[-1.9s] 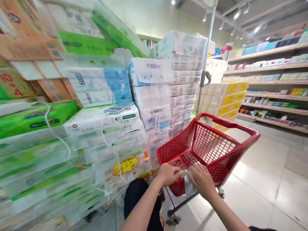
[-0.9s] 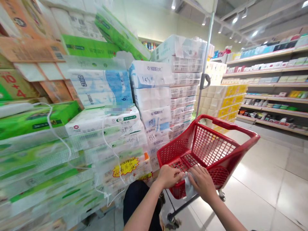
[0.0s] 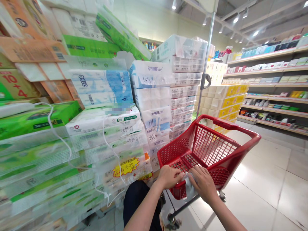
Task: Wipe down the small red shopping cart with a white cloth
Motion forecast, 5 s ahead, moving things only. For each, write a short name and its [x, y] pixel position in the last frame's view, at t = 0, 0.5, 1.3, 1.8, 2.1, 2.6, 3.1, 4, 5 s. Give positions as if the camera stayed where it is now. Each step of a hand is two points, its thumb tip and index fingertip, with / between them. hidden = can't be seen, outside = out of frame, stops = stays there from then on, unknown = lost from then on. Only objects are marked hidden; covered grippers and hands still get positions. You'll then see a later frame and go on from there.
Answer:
white cloth: [190, 186] [197, 184] [195, 185] [190, 190] [201, 184] [225, 163] [186, 177] [218, 163] [208, 190]
left hand: [184, 173]/[179, 178] [181, 158]/[179, 170] [174, 155]/[183, 177] [189, 188]/[185, 185] [192, 186]/[187, 188] [186, 184]/[184, 187] [183, 188]/[185, 178] [187, 187]/[190, 182] [187, 191]/[183, 181]
right hand: [190, 175]/[189, 175] [204, 161]/[200, 169] [216, 157]/[205, 179] [184, 179]/[188, 179] [200, 179]/[200, 175] [228, 160]/[223, 153] [187, 185]/[182, 176] [222, 166]/[215, 158] [214, 185]/[207, 179]

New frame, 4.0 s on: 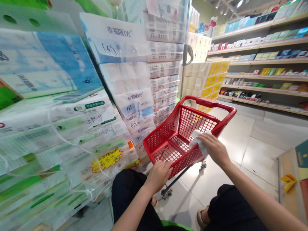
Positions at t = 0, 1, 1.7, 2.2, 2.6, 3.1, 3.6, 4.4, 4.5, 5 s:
small red shopping cart: [187, 137] [191, 138] [197, 139] [197, 140] [196, 141] [199, 141] [208, 138] [212, 140] [213, 139] [210, 140]
white cloth: [199, 141] [190, 167] [203, 176] [208, 169] [205, 184] [210, 155] [203, 155] [220, 146] [206, 149] [207, 150]
left hand: [171, 169]/[173, 163] [171, 171]/[167, 163] [184, 166]/[179, 162] [180, 165]/[173, 162] [176, 165]/[170, 167] [172, 160]/[166, 162] [199, 172]/[191, 163] [183, 157]/[179, 159] [183, 157]/[179, 159] [176, 154]/[172, 156]
right hand: [203, 144]/[197, 137] [195, 162]/[189, 158] [205, 170]/[201, 167] [186, 168]/[185, 164] [200, 179]/[198, 177] [213, 152]/[212, 152] [204, 149]/[205, 150] [225, 148]/[221, 140] [209, 152]/[204, 145] [215, 152]/[206, 146]

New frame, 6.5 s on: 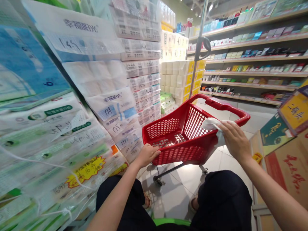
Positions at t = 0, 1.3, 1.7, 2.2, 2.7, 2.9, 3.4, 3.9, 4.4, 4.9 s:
small red shopping cart: [190, 133] [187, 133] [186, 133] [187, 134] [186, 135] [187, 134] [184, 135] [187, 137] [193, 137] [194, 137]
white cloth: [213, 128] [215, 115] [201, 139] [204, 138] [207, 141] [221, 128] [213, 139] [214, 151] [222, 155] [216, 167]
left hand: [160, 151]/[157, 155] [156, 149]/[152, 153] [155, 149]/[152, 153] [155, 149]/[151, 154] [153, 150]/[149, 154] [153, 149]/[150, 154] [156, 146]/[160, 138] [181, 147]/[182, 145] [182, 140]/[180, 143] [173, 135]/[170, 139]
right hand: [225, 134]/[220, 124] [225, 121]/[223, 109] [196, 138]/[195, 136] [197, 140]/[194, 137] [217, 138]/[205, 133] [231, 132]/[224, 122] [215, 136]/[217, 133] [225, 151]/[216, 144] [232, 153]/[229, 147] [238, 169]/[224, 154]

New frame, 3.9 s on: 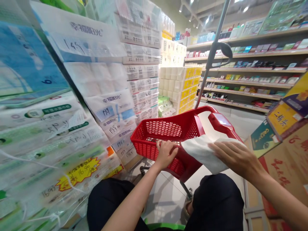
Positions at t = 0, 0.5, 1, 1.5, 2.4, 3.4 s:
small red shopping cart: [183, 140] [189, 140] [190, 140] [190, 136] [189, 137] [186, 138]
white cloth: [208, 153] [216, 157] [210, 168] [199, 170] [202, 151] [197, 158]
left hand: [177, 149]/[178, 148] [179, 143]/[176, 146] [170, 137]/[167, 142] [186, 158]/[189, 156] [199, 181]/[192, 163] [178, 179]/[175, 169]
right hand: [218, 153]/[210, 146] [225, 156]/[221, 150] [229, 170]/[217, 155] [207, 173]/[197, 159] [213, 165]/[202, 153] [207, 155]/[199, 149]

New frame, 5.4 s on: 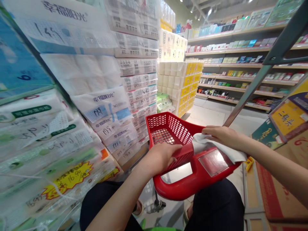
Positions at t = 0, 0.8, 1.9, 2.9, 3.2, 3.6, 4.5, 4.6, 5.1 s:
small red shopping cart: [185, 149] [186, 142] [169, 137] [173, 137] [172, 138] [173, 141] [176, 142] stops
white cloth: hidden [197, 160] [198, 149] [210, 138] [213, 139] [230, 149] [188, 149] [183, 147] [175, 145]
left hand: [175, 158]/[183, 147] [171, 152]/[181, 143] [180, 155]/[173, 135] [180, 156]/[174, 135] [178, 157]/[173, 136] [174, 163]/[171, 139] [154, 139]/[162, 133] [150, 136]/[159, 133] [153, 156]/[148, 157]

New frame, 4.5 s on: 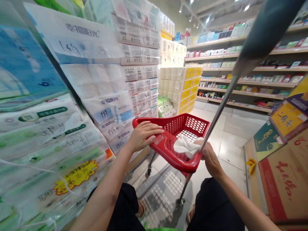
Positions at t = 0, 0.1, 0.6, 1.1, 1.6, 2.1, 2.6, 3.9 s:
white cloth: [188, 146] [182, 144] [176, 144] [195, 144] [167, 145] [194, 152] [201, 153] [207, 165]
left hand: [156, 136]/[163, 132] [152, 134]/[160, 131] [155, 151]/[150, 153] [145, 143]/[147, 142] [152, 143]/[143, 141] [147, 141]/[139, 140] [146, 136]/[138, 135] [144, 135]/[137, 122]
right hand: [204, 150]/[194, 145] [198, 151]/[189, 146] [182, 149]/[178, 143] [198, 147]/[195, 143] [161, 147]/[160, 142] [197, 153]/[193, 148] [201, 154]/[199, 150] [207, 161]/[209, 161]

